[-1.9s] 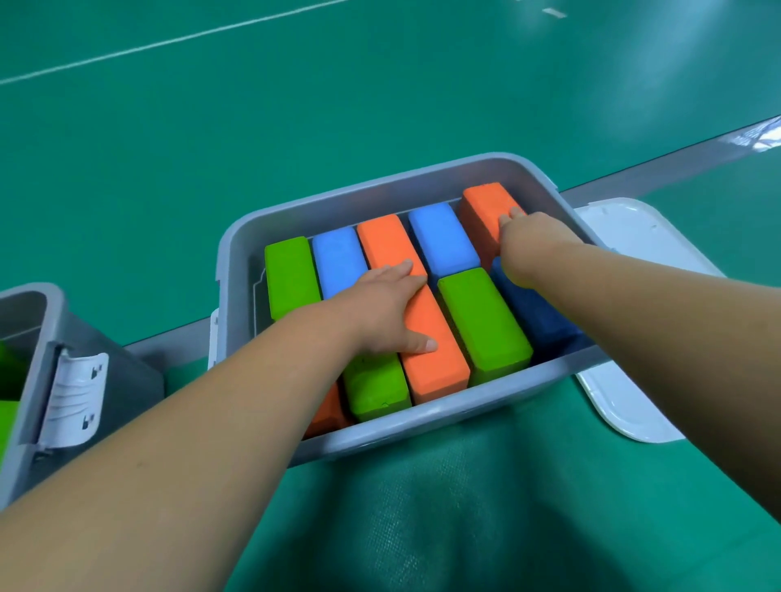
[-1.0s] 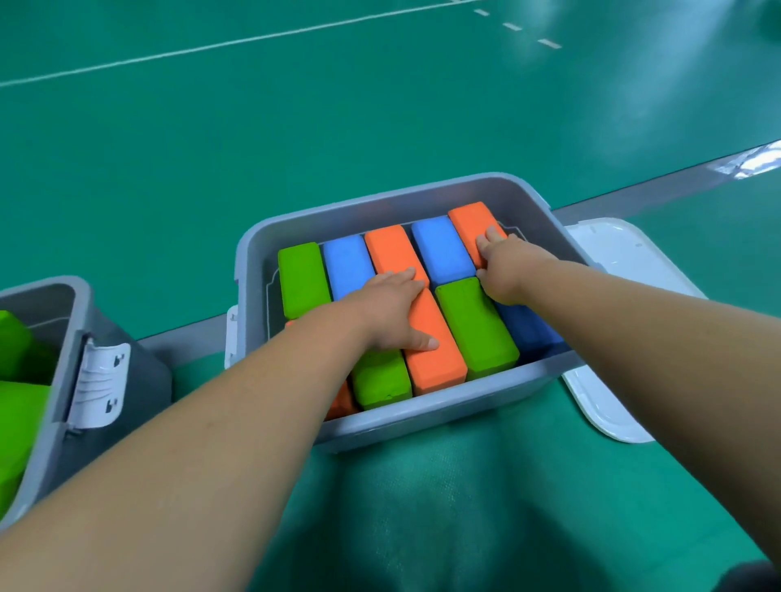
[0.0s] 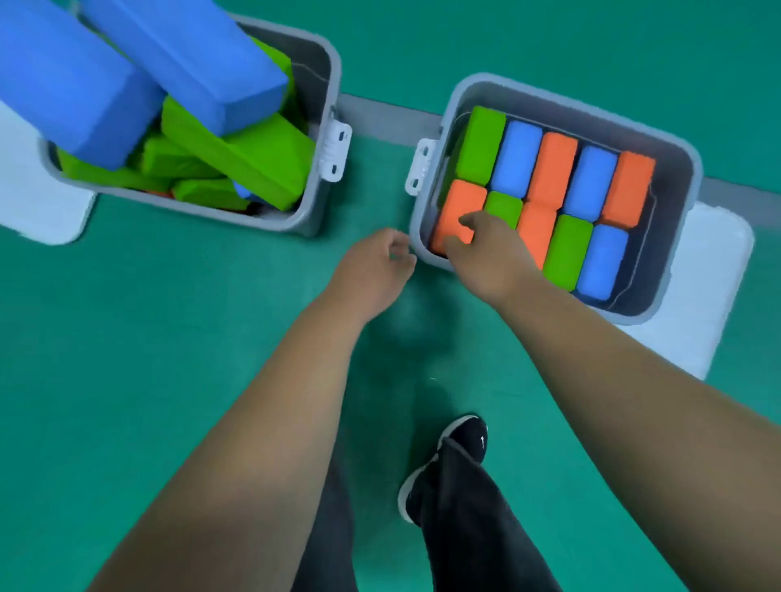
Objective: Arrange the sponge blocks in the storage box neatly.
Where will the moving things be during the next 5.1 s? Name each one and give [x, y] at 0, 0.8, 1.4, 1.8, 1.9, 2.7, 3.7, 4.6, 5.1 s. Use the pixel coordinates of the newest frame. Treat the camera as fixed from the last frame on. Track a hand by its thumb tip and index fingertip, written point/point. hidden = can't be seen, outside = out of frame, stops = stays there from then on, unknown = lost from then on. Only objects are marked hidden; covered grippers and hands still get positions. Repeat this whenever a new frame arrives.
blue sponge block: [67, 83] [67, 83] [32, 67] [37, 70] [41, 72] outside outside outside outside
green sponge block: [104, 172] [104, 172] [104, 172] [85, 156] [84, 156] [60, 102] outside outside outside
left hand: [409, 254]/[408, 247] [48, 197]/[69, 193] outside/[12, 121] [9, 101]/[37, 119] outside/[38, 125] [69, 124]/[71, 144] outside outside [3, 52]/[7, 55]
right hand: [450, 238]/[461, 219] [56, 97]/[83, 86] [15, 52]/[37, 13] [23, 62]/[37, 26] [22, 68]/[51, 21] outside outside outside/[57, 2] [25, 22]/[40, 51]

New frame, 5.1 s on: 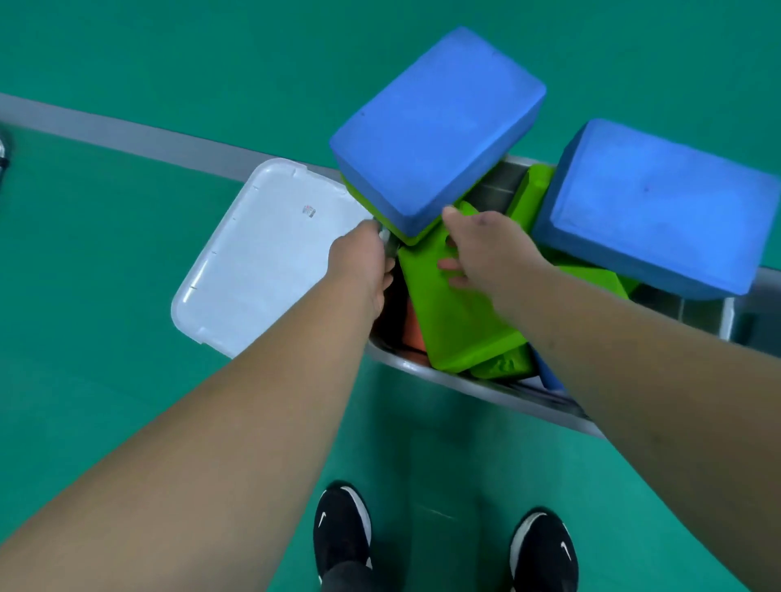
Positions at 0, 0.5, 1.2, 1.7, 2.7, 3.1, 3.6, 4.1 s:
green sponge block: [454, 305] [473, 293] [571, 360] [571, 321] [528, 322] [480, 245] [452, 190] [462, 233]
left hand: [380, 229]/[386, 234] [472, 324]/[436, 302] [559, 363]/[503, 325] [552, 350]/[535, 260] [517, 216]/[486, 200] [352, 145]/[362, 153] [391, 149]/[408, 174] [356, 181]/[375, 193]
right hand: [444, 209]/[445, 238] [504, 329]/[523, 322] [589, 332]/[595, 298] [607, 288]/[593, 267] [603, 243]/[601, 236] [643, 213]/[632, 211] [492, 198]/[517, 116] [474, 223]/[455, 176]

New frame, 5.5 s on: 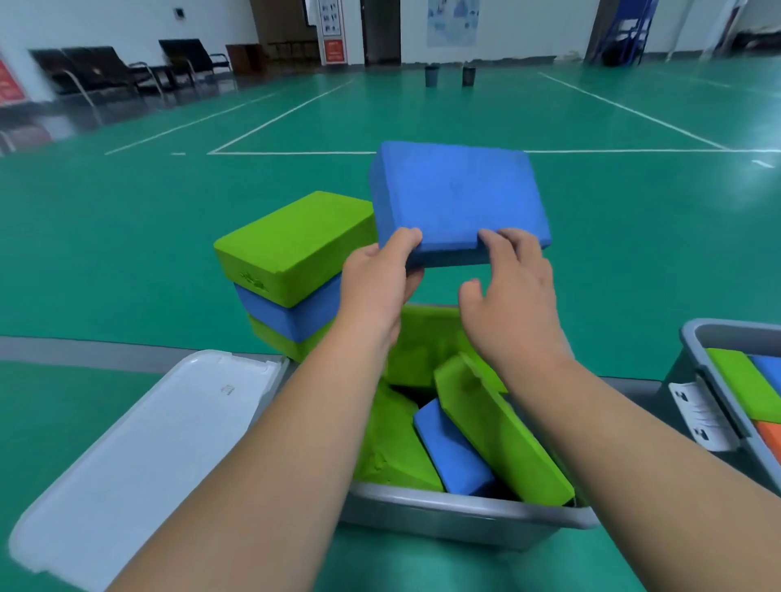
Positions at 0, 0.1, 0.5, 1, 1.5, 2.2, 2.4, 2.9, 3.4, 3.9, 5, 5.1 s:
blue sponge block: [458, 199] [432, 168] [312, 144] [283, 200] [281, 215] stops
green sponge block: [500, 430] [500, 430] [500, 430] [500, 430] [500, 430] [512, 431] [521, 410] [529, 423] [523, 453] stops
green sponge block: [430, 342] [430, 342] [430, 342] [430, 342] [430, 342] [430, 342] [430, 342] [430, 342] [430, 342] [430, 342] [525, 318] [523, 318]
blue sponge block: [454, 449] [454, 449] [454, 449] [454, 449] [454, 449] [457, 448] [466, 452] [444, 424] [425, 418] [418, 416] [428, 405] [432, 404]
left hand: [420, 240]/[419, 244] [404, 217]/[405, 218] [291, 191]/[293, 192] [271, 230]/[274, 280] [382, 368]/[372, 372] [448, 433]/[428, 413] [472, 437]/[421, 400] [476, 378]/[456, 351] [441, 372]/[421, 333] [441, 389]/[409, 327] [450, 377]/[415, 326] [455, 379]/[419, 327]
right hand: [477, 283]/[487, 234] [457, 263]/[474, 204] [359, 256]/[363, 171] [336, 289]/[323, 228] [422, 329]/[406, 321] [462, 387]/[492, 357] [494, 347]/[522, 333] [503, 386]/[536, 336] [487, 429]/[523, 419] [496, 386]/[522, 381] [534, 272]/[584, 256] [532, 280]/[579, 261]

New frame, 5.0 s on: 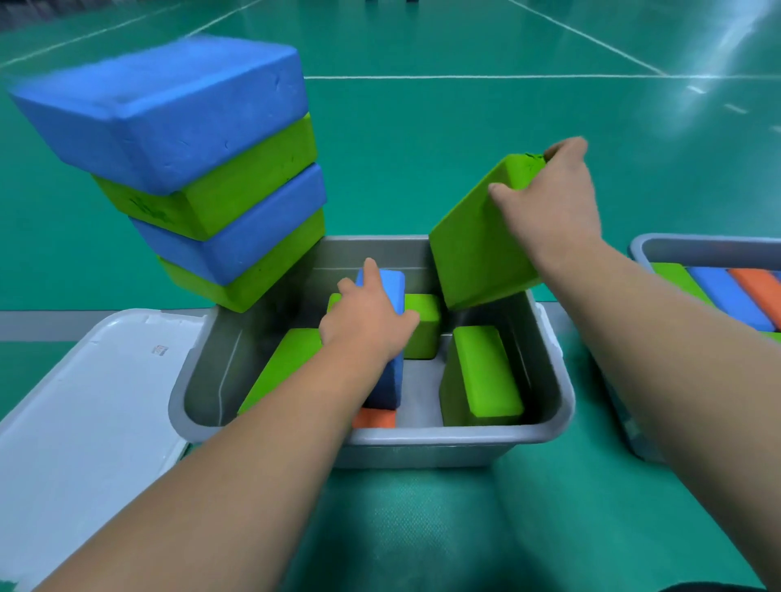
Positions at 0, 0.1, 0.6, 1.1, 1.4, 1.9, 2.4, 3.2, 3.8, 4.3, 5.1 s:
green sponge block: [486, 238] [483, 239] [485, 260] [473, 263] [471, 265] [465, 272] [465, 283] [460, 292] [469, 297] [441, 307] [441, 307]
blue sponge block: [386, 342] [389, 340] [388, 342] [385, 342] [387, 341] [389, 340] [393, 338] [390, 344] [446, 374] [430, 381] [430, 381]
green sponge block: [287, 364] [287, 364] [287, 364] [287, 364] [287, 364] [287, 364] [287, 364] [287, 364] [287, 364] [287, 364] [307, 370]
left hand: [407, 310]/[366, 259] [413, 312]/[370, 259] [410, 312]/[367, 260] [406, 311]/[363, 260] [409, 310]/[366, 259] [415, 311]/[373, 257] [417, 308]/[378, 257] [415, 309]/[377, 258] [470, 378]/[427, 314] [402, 375]/[376, 362] [322, 420]/[317, 380]
right hand: [495, 183]/[549, 162] [493, 193]/[543, 168] [479, 224]/[544, 172] [470, 268]/[504, 234] [459, 282]/[485, 245] [455, 282]/[480, 269] [449, 317]/[484, 304] [446, 332]/[467, 286] [487, 318]/[468, 304] [414, 321]/[417, 318] [410, 344]/[418, 345]

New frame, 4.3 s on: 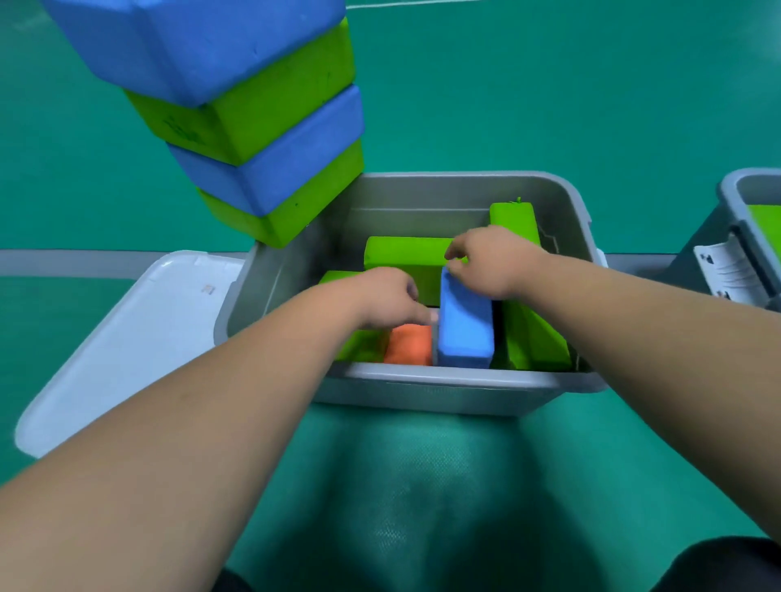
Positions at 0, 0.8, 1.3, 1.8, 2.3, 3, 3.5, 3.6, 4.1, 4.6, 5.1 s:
green sponge block: [409, 259] [409, 259] [400, 264] [403, 269] [404, 259] [390, 205] [417, 224] [418, 226] [458, 208] [461, 222] [458, 233]
green sponge block: [354, 327] [349, 306] [337, 299] [339, 298] [343, 296] [345, 286] [347, 295] [348, 295] [355, 277] [351, 271] [350, 268]
left hand: [436, 317]/[409, 304] [354, 358]/[350, 320] [317, 325]/[382, 326] [350, 338]/[362, 321] [337, 333]/[345, 281] [376, 304]/[388, 242] [405, 307]/[425, 246] [404, 303]/[425, 243] [402, 285]/[409, 253] [392, 285]/[405, 241] [392, 283]/[406, 236]
right hand: [451, 262]/[455, 260] [446, 288]/[454, 291] [436, 247]/[452, 244] [452, 272]/[459, 238] [435, 249]/[442, 211] [398, 168]/[445, 137] [423, 228]/[442, 159] [429, 222]/[449, 158] [458, 176]/[493, 150] [435, 249]/[479, 216] [429, 291]/[472, 222]

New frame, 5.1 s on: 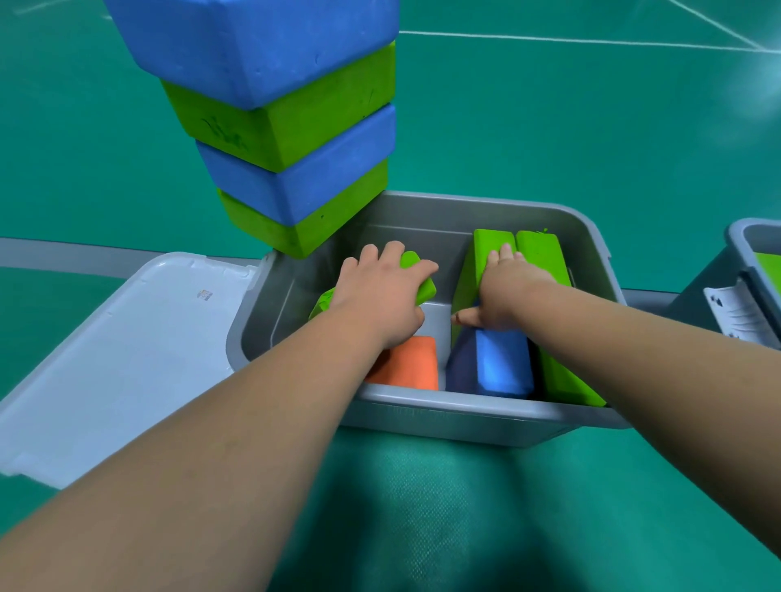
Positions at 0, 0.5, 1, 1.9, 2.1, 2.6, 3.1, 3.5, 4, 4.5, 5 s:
green sponge block: [486, 259] [486, 249] [497, 243] stops
green sponge block: [376, 287] [390, 269] [422, 251] [439, 262] [436, 257] [446, 267] [441, 265] [437, 263] [444, 257] [438, 294] [451, 309]
orange sponge block: [408, 364] [408, 364] [408, 364] [408, 364] [408, 364] [384, 363] [386, 363] [387, 363] [363, 344] [373, 348] [425, 333]
left hand: [416, 305]/[432, 258] [406, 283]/[366, 243] [390, 272]/[417, 225] [387, 307]/[424, 267] [368, 318]/[377, 316] [348, 369]/[329, 376] [358, 353]/[345, 360] [375, 342]/[348, 341] [392, 318]/[338, 279] [422, 294]/[363, 264] [462, 227]/[399, 202]
right hand: [449, 314]/[493, 249] [456, 278]/[482, 263] [398, 257]/[445, 190] [434, 255]/[464, 215] [424, 251]/[462, 216] [431, 241]/[472, 221] [431, 252]/[468, 218] [423, 257]/[464, 234] [428, 237]/[471, 218] [454, 290]/[459, 270] [464, 248]/[455, 258]

